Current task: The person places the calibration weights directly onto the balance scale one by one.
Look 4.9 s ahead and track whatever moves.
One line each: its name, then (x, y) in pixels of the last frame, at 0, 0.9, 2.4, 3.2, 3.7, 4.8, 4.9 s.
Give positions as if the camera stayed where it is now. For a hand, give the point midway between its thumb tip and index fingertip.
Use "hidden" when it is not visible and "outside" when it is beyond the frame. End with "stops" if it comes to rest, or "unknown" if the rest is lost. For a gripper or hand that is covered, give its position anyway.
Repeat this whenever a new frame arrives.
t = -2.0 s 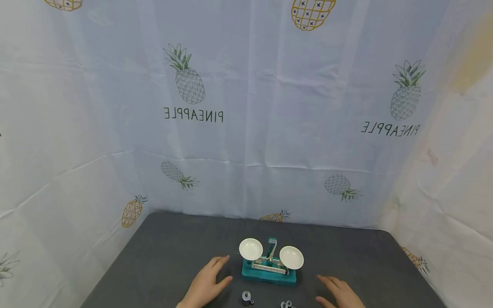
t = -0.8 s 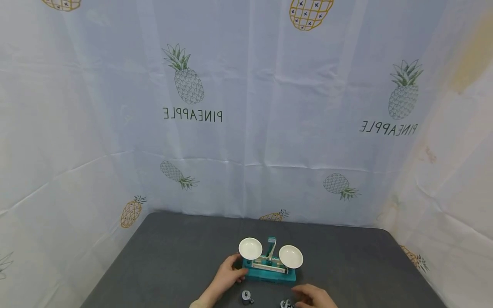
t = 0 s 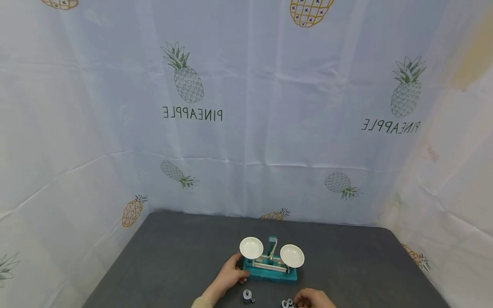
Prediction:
tiny silver calibration weight: hidden (295, 305) hidden hidden hidden (306, 288) (306, 286)
right hand: outside outside (304, 306) outside outside (307, 295) (307, 292)

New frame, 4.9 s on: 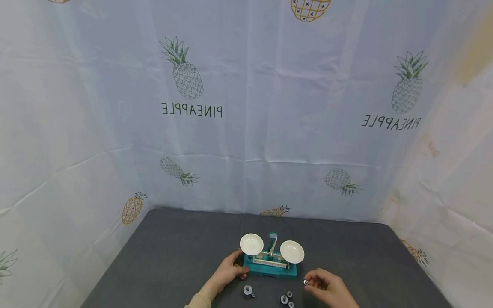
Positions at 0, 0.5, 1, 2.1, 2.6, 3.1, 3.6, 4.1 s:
tiny silver calibration weight: (306, 282) (306, 268) (301, 254) (288, 248) stops
right hand: (307, 288) (307, 273) (302, 260) (288, 253) (286, 253) (287, 251) (291, 250) (296, 256)

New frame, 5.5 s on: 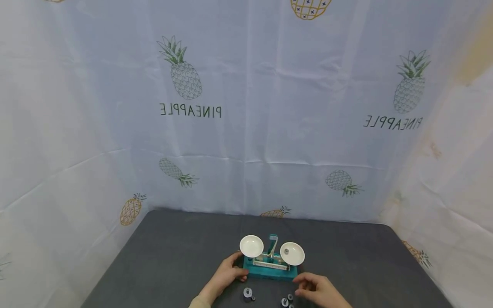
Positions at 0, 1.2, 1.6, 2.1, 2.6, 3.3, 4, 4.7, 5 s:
small silver calibration weight: (290, 298) (290, 298) (290, 298) (290, 298) (290, 297) (293, 292) (295, 284) (297, 269) (297, 261)
right hand: (297, 291) (292, 301) (291, 303) (291, 305) (292, 304) (293, 299) (296, 291) (298, 276) (298, 267)

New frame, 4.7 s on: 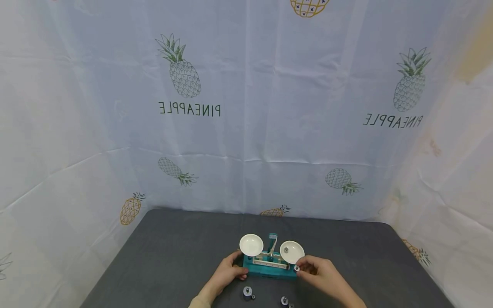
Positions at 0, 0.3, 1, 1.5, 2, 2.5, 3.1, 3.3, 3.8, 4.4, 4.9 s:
small silver calibration weight: (297, 268) (297, 260) (295, 249) (291, 248) stops
right hand: (297, 275) (298, 266) (295, 254) (291, 253) (292, 252) (290, 251) (293, 251) (294, 252) (297, 257) (298, 268) (300, 280)

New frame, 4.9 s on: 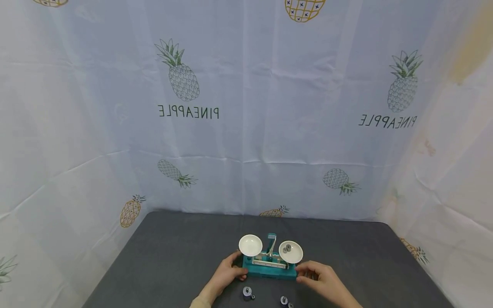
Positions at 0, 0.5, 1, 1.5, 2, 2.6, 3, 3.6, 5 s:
small silver calibration weight: (290, 305) (290, 305) (290, 305) (290, 305) (290, 305) (290, 304) (293, 299) (295, 287) (293, 252)
right hand: (298, 279) (295, 293) (291, 302) outside outside outside (294, 306) (295, 294) (294, 258)

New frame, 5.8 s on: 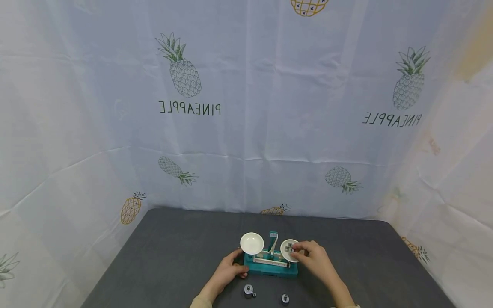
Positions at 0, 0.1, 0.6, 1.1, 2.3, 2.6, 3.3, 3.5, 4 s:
right hand: (292, 256) (292, 256) (291, 257) (290, 257) (296, 263) (296, 269) (292, 287) (291, 291) (287, 299)

